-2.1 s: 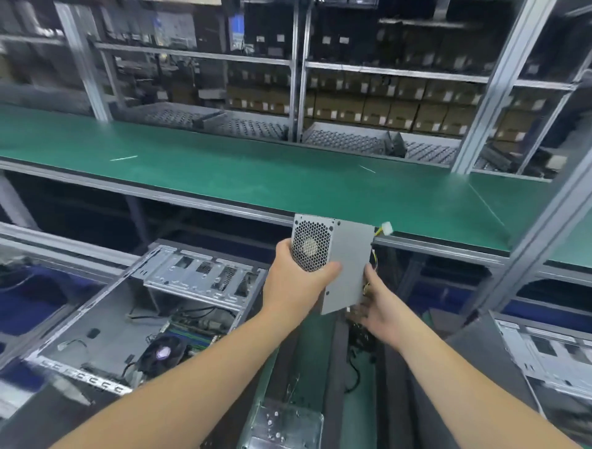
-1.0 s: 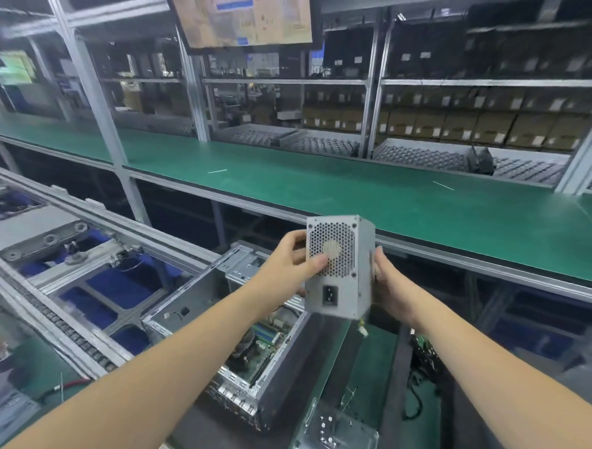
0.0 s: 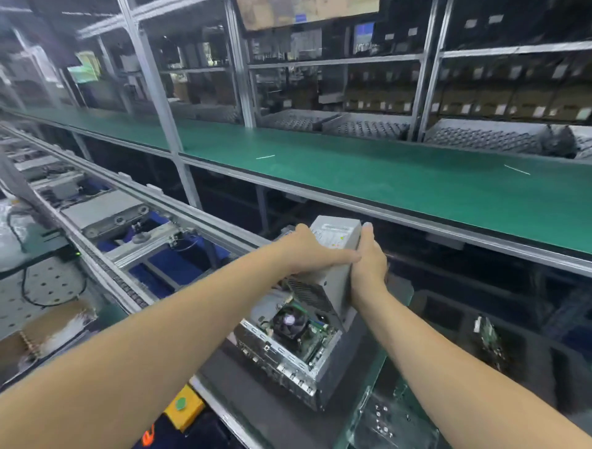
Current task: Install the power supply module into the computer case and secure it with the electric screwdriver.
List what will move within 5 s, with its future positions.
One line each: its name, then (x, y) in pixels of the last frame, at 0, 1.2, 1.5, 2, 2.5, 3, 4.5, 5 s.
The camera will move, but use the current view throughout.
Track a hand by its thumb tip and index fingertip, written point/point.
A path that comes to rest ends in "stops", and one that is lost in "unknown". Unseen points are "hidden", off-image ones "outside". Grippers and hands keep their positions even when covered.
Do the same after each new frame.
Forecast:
gray power supply unit: (326, 268) (237, 227) (243, 233) (251, 260) (253, 276) (253, 287) (246, 294) (252, 294)
left hand: (362, 255)/(305, 236) (236, 221)/(223, 214) (242, 225)/(228, 220) (254, 264)/(237, 249) (258, 279)/(238, 263) (265, 289)/(267, 257) (235, 280)/(234, 288) (240, 277)/(240, 272)
right hand: (366, 225)/(343, 241) (262, 283)/(268, 286) (244, 302)/(247, 304) (280, 311)/(288, 320) (278, 305)/(285, 310) (279, 304)/(277, 306) (268, 276)/(267, 286) (273, 270)/(273, 280)

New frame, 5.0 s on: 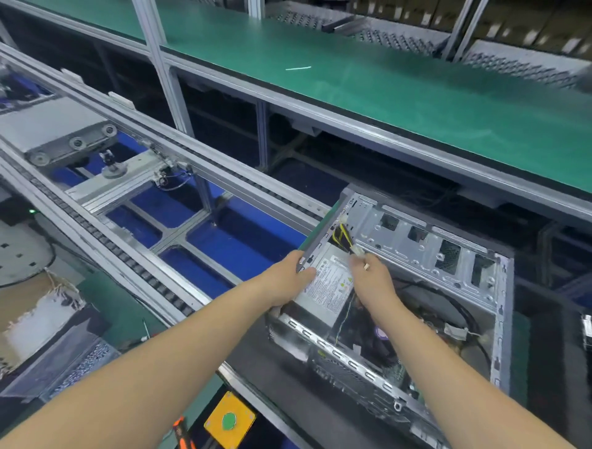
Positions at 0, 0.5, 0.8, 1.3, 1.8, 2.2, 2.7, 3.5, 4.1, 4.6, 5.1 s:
gray power supply unit: (326, 287) (320, 289) (314, 299) (315, 298) (312, 297) (312, 297) (324, 302) (317, 314) (317, 311) (320, 305) (313, 308)
left hand: (313, 267)/(302, 252) (310, 260)/(306, 254) (303, 258)/(305, 254) (304, 258)/(315, 251) (289, 359)/(274, 311) (298, 338)/(270, 317) (283, 345)/(281, 318) (316, 367)/(280, 325) (317, 367)/(280, 328) (301, 359)/(271, 329) (287, 337)/(294, 342)
right hand: (353, 255)/(351, 266) (334, 258)/(336, 263) (329, 271)/(325, 276) (326, 272)/(325, 275) (326, 267)/(328, 268) (327, 257)/(338, 264) (336, 266)/(347, 268) (321, 277)/(324, 273) (325, 268)/(329, 268) (329, 271)/(329, 272) (322, 279)/(319, 277)

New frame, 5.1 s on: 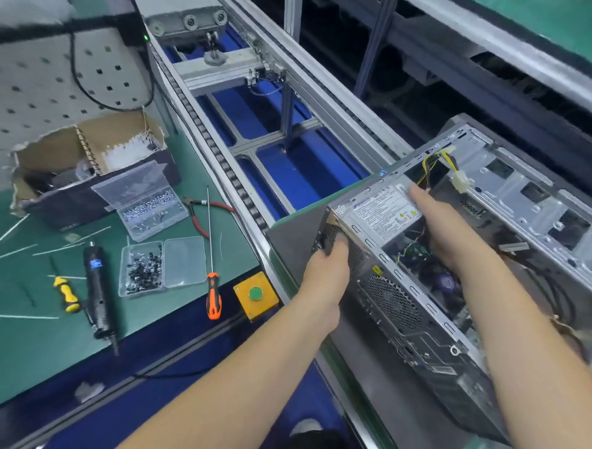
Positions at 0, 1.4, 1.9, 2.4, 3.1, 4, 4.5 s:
gray power supply unit: (379, 218) (379, 223) (376, 219) (376, 223) (371, 228) stops
left hand: (343, 232)/(343, 247) (343, 255)/(360, 245) (314, 287)/(309, 264) (350, 290)/(332, 257) (337, 283)/(298, 241) (306, 250)/(314, 245) (290, 213)/(309, 198)
right hand: (409, 181)/(394, 196) (407, 186)/(390, 201) (410, 185)/(403, 189) (402, 187)/(382, 202) (397, 190)/(375, 207) (397, 190)/(377, 205) (396, 188)/(389, 198)

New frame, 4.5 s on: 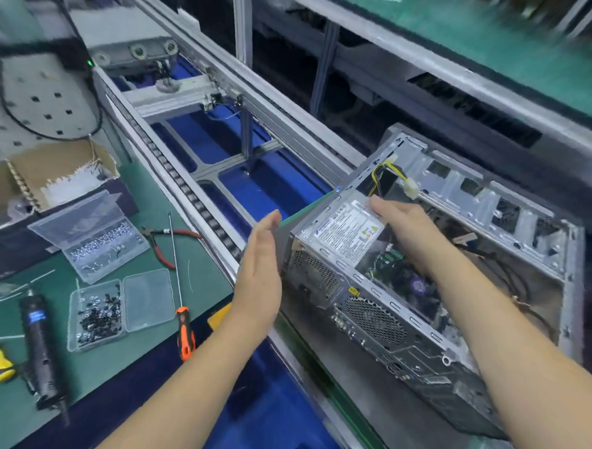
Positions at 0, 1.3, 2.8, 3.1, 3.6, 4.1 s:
gray power supply unit: (344, 239) (346, 216) stops
black electric screwdriver: (43, 350) (43, 350) (341, 423) outside outside outside
left hand: (264, 230)/(281, 213) (232, 208)/(233, 220) (333, 265)/(320, 293) outside (548, 430)/(532, 425) (537, 418)/(532, 419)
right hand: (366, 195)/(359, 206) (314, 158)/(341, 166) (309, 392)/(336, 402) outside outside outside

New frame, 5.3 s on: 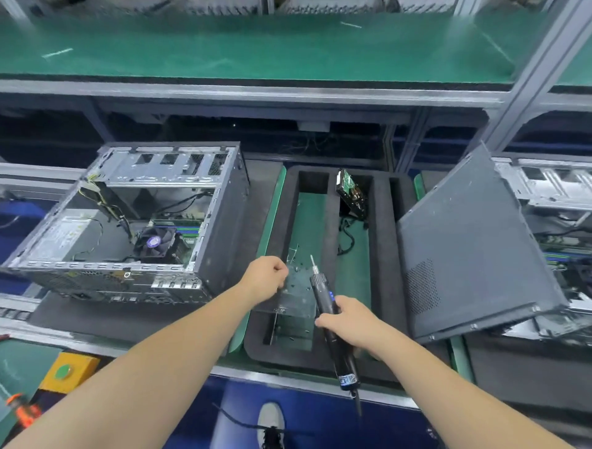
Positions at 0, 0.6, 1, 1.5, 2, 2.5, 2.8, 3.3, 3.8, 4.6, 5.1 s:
black electric screwdriver: (333, 329) (327, 324) (330, 325) (321, 327) (320, 324) (317, 326) (310, 328) (301, 323) (267, 325) outside outside
small metal screw: hidden hidden hidden (288, 258) (286, 248) (273, 233) (262, 229) (257, 221) (228, 225) (50, 299) (56, 289)
left hand: (280, 271)/(284, 279) (285, 283)/(285, 277) (284, 274)/(283, 273) (287, 257)/(287, 251) (285, 246)/(284, 243) (273, 231)/(273, 226) (262, 228)/(263, 222) (256, 217)/(258, 218) (227, 218)/(232, 220) (58, 288)/(56, 297) (61, 282)/(66, 285)
right hand: (316, 321)/(326, 320) (311, 316)/(320, 316) (313, 318)/(321, 317) (300, 320)/(313, 318) (299, 313)/(312, 311) (292, 310)/(305, 306) (280, 310)/(298, 304) (270, 306)/(290, 298) (241, 303)/(254, 301) outside/(35, 346) outside/(25, 329)

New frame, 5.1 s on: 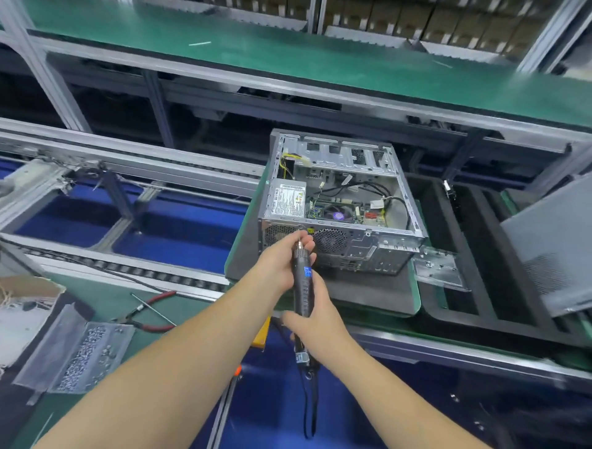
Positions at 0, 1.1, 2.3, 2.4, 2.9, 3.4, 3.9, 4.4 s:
black electric screwdriver: (302, 305) (303, 300) (433, 290) (468, 293) (487, 295) (485, 286) (490, 269) (505, 221)
small metal screw: (300, 240) (300, 228) hidden hidden hidden hidden hidden hidden
small metal screw: hidden hidden hidden hidden hidden hidden (449, 234) (459, 165)
left hand: (306, 234)/(310, 238) (288, 209)/(292, 201) (347, 208)/(355, 212) (395, 226)/(403, 233) (434, 259)/(435, 262) (425, 263)/(425, 259) (436, 218)/(440, 223) (454, 161)/(461, 167)
right hand: (284, 318)/(300, 267) (283, 301)/(305, 259) (421, 267)/(424, 270) (459, 276)/(465, 281) (481, 285)/(478, 284) (477, 276)/(475, 278) (483, 261)/(479, 261) (497, 214)/(492, 212)

